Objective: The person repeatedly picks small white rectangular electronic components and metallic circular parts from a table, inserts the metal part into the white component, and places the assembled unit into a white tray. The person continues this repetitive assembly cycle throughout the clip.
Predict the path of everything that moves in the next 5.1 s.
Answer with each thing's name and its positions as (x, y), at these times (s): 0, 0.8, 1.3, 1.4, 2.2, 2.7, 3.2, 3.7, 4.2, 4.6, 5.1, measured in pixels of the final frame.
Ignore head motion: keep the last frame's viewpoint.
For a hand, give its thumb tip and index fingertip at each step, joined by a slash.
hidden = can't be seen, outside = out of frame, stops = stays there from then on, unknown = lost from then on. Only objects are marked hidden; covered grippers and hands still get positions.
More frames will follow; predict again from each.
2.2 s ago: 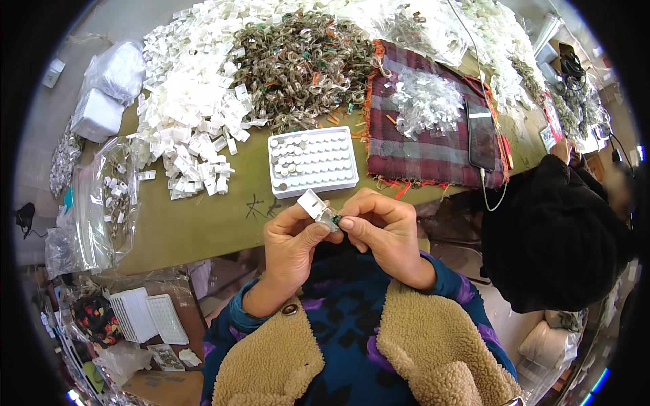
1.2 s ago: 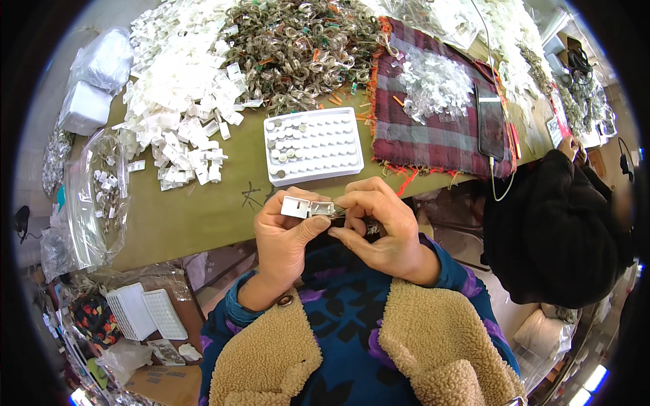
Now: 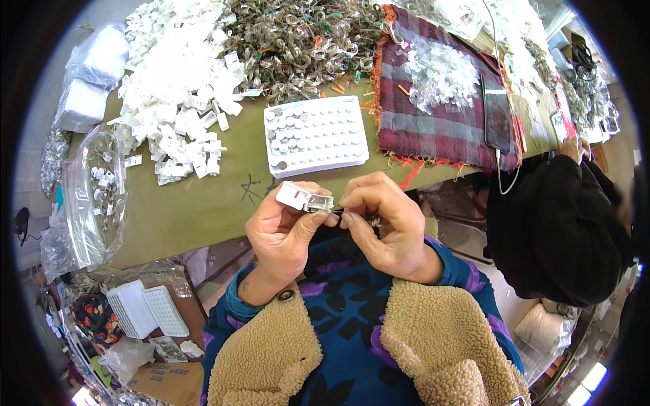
white hinged plastic battery case: (305, 199) (311, 211) (318, 198) (323, 203) (240, 182) (255, 179) (271, 180) (286, 191) (281, 192) (276, 189) (286, 194)
coiled wire with green circuit board: (339, 211) (373, 219) (363, 203) (352, 201) (272, 185) (281, 191) (291, 191) hidden hidden hidden hidden
silver button cell battery: (282, 165) (282, 165) (282, 165) (282, 165) (282, 164) (279, 162) (280, 175) (280, 192) (273, 197) hidden hidden
left hand: (323, 214)/(315, 189) (331, 221)/(320, 201) (320, 218)/(330, 190) (326, 221)/(332, 196) (237, 197)/(249, 173) (248, 193)/(260, 175) (263, 195)/(271, 179) (274, 205)/(285, 188) (277, 206)/(281, 186) (274, 208)/(280, 188) (277, 210)/(289, 193)
right hand: (346, 216)/(342, 205) (343, 214)/(347, 209) (354, 206)/(358, 192) (347, 218)/(352, 205) (308, 176)/(296, 165) (299, 172)/(289, 158) (298, 180)/(288, 168) (305, 198)/(286, 184) (294, 194)/(284, 178) (293, 205)/(285, 198) (301, 201)/(288, 199)

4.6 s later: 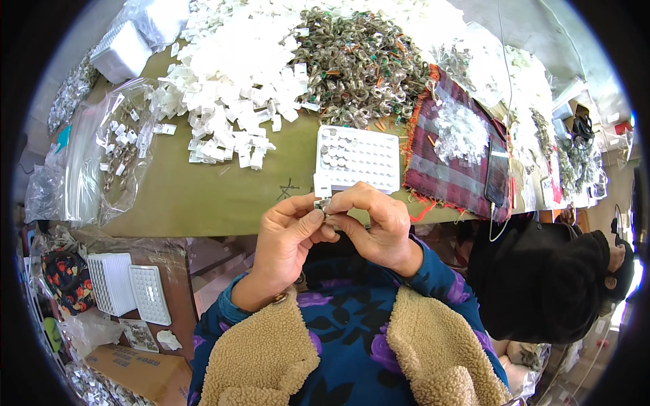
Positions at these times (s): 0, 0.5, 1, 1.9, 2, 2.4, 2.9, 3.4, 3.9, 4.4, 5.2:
white hinged plastic battery case: (323, 196) (330, 203) (322, 205) (335, 198) (336, 197) (343, 193) (357, 211) (350, 210) (350, 203) (345, 213) (319, 209)
coiled wire with green circuit board: hidden hidden hidden hidden hidden hidden hidden hidden hidden (357, 242) (342, 232)
left hand: (314, 213)/(323, 196) (317, 215)/(330, 203) (313, 213)/(323, 208) (301, 193)/(298, 180) (301, 187)/(300, 175) (322, 200)/(332, 200) (340, 217)/(350, 211) (338, 214)/(350, 214) (344, 220)/(349, 213) (340, 221)/(346, 216) (316, 216)/(325, 208)
right hand: (334, 213)/(336, 204) (341, 211)/(338, 206) (331, 216)/(329, 205) (344, 223)/(350, 211) (341, 215)/(349, 205) (349, 211)/(360, 200) (368, 229)/(374, 212) (357, 223)/(348, 197) (362, 230)/(353, 206) (362, 220)/(359, 206) (374, 190)/(371, 181)

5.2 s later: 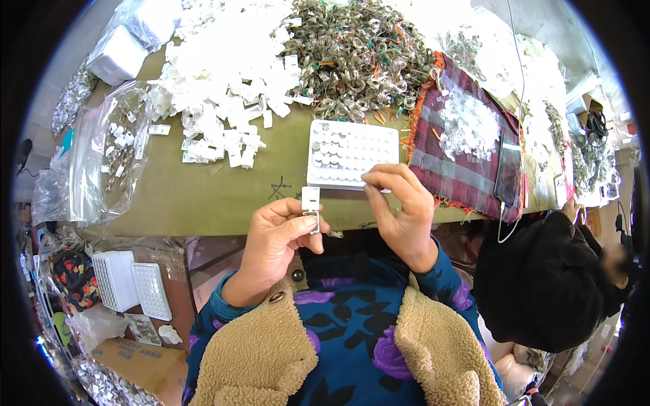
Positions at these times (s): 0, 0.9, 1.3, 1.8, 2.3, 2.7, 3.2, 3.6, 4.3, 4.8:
white hinged plastic battery case: (311, 209) (316, 203) (321, 211) (317, 219) (319, 226) (334, 231) (358, 231) (348, 228) (335, 225) (318, 219)
coiled wire with green circuit board: (335, 233) hidden hidden (335, 237) (350, 238) (362, 239) (375, 241) (366, 230) hidden hidden
left hand: (308, 217)/(318, 208) (307, 213)/(317, 201) (314, 222)/(323, 215) (320, 229)/(326, 220) (305, 219)/(328, 220) (318, 218)/(324, 221) (354, 224)/(356, 220) (335, 224)/(350, 212) (327, 222)/(339, 210) (309, 212)/(320, 204)
right hand: (370, 189)/(366, 180) (326, 211)/(325, 203) (332, 228)/(324, 214) (335, 210)/(334, 200) (325, 241)/(324, 225) (356, 245)/(363, 232) (438, 170)/(443, 167) (382, 220)/(382, 216) (349, 227)/(349, 217) (332, 217)/(329, 211)

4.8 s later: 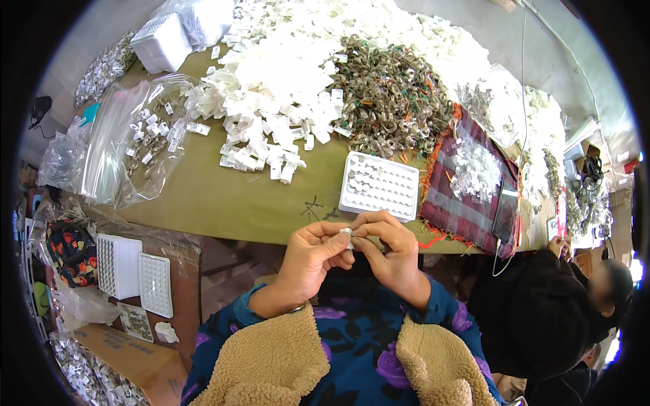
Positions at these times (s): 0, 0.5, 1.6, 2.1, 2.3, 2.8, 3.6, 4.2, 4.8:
white hinged plastic battery case: (346, 238) (268, 218) hidden hidden hidden hidden (312, 233) hidden hidden
white hinged plastic battery case: hidden (286, 172) (305, 202) (309, 203) (307, 203) (310, 207) (327, 223) (334, 225) (332, 255)
coiled wire with green circuit board: hidden hidden hidden (423, 139) (445, 116) (416, 183) (356, 237) (345, 231) (364, 257)
left hand: (339, 230)/(347, 225) (258, 198)/(270, 203) (301, 205)/(312, 199) (304, 203)/(315, 197) (301, 202)/(314, 198) (311, 214)/(319, 198) (339, 237)/(335, 222) (330, 235)/(337, 224) (355, 264)/(337, 248)
right hand: (359, 236)/(359, 231) (289, 187)/(294, 172) (430, 167)/(428, 162) (424, 145)/(426, 137) (447, 115)/(447, 108) (419, 168)/(413, 157) (361, 240)/(358, 237) (347, 253)/(347, 239) (356, 259)/(350, 222)

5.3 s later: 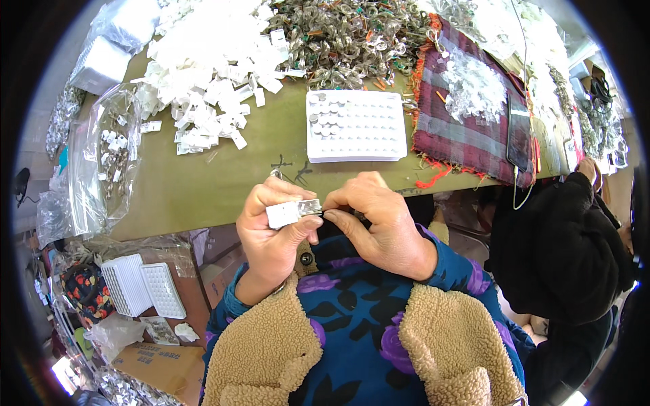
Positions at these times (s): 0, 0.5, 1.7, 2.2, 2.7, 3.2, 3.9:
white hinged plastic battery case: hidden hidden (294, 214) (304, 214) (285, 201) (286, 188) (295, 203)
white hinged plastic battery case: (294, 212) (291, 203) (317, 197) (333, 200) (311, 184) (308, 167) (319, 182)
coiled wire with green circuit board: (275, 174) (297, 180) hidden hidden hidden hidden hidden
coiled wire with green circuit board: (335, 211) (321, 211) (342, 228) (339, 224) (336, 220) (335, 207) (339, 223)
silver button cell battery: hidden hidden hidden hidden (326, 123) (318, 131) (320, 189)
left hand: (317, 216)/(293, 207) (302, 208)/(288, 199) (310, 205)/(323, 191) (319, 206)/(332, 200) (298, 189)/(312, 184) (296, 181)/(310, 167) (307, 197)/(315, 181)
right hand: (331, 215)/(332, 205) (332, 221)/(332, 215) (349, 215)/(343, 197) (348, 215)/(337, 199) (354, 143)/(337, 123) (344, 150)/(328, 131) (338, 197)/(324, 180)

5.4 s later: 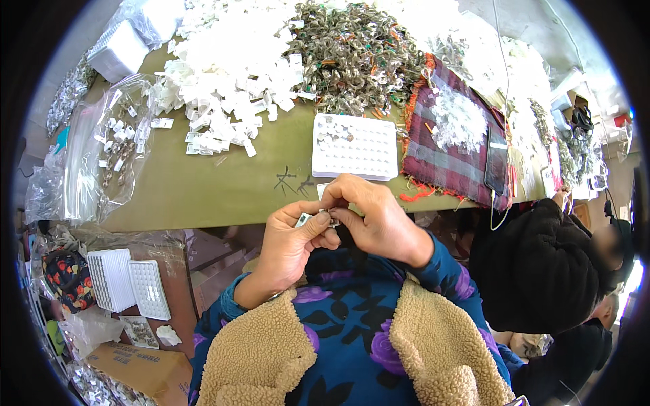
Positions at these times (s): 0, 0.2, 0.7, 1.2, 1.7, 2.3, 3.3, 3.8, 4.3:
white hinged plastic battery case: (303, 219) (295, 220) hidden hidden hidden hidden (314, 222) (274, 212) (238, 207)
white hinged plastic battery case: (326, 206) (316, 199) (318, 220) (347, 221) (369, 217) (362, 218) (339, 218) (296, 204) hidden
coiled wire with green circuit board: hidden hidden (334, 249) (361, 238) (386, 227) (379, 230) hidden hidden (251, 184)
left hand: (318, 212)/(328, 206) (316, 212)/(322, 207) (314, 223)/(322, 215) (329, 209)/(339, 215) (366, 206)/(368, 210) (358, 210)/(363, 208) (329, 217)/(339, 205) (285, 201)/(294, 188) (226, 183)/(236, 179)
right hand: (336, 211)/(329, 201) (333, 230)/(319, 210) (321, 220)/(325, 213) (362, 238)/(364, 224) (442, 164)/(439, 155) (437, 154)/(439, 152) (354, 217)/(354, 209) (310, 201)/(307, 195) (264, 151)/(270, 148)

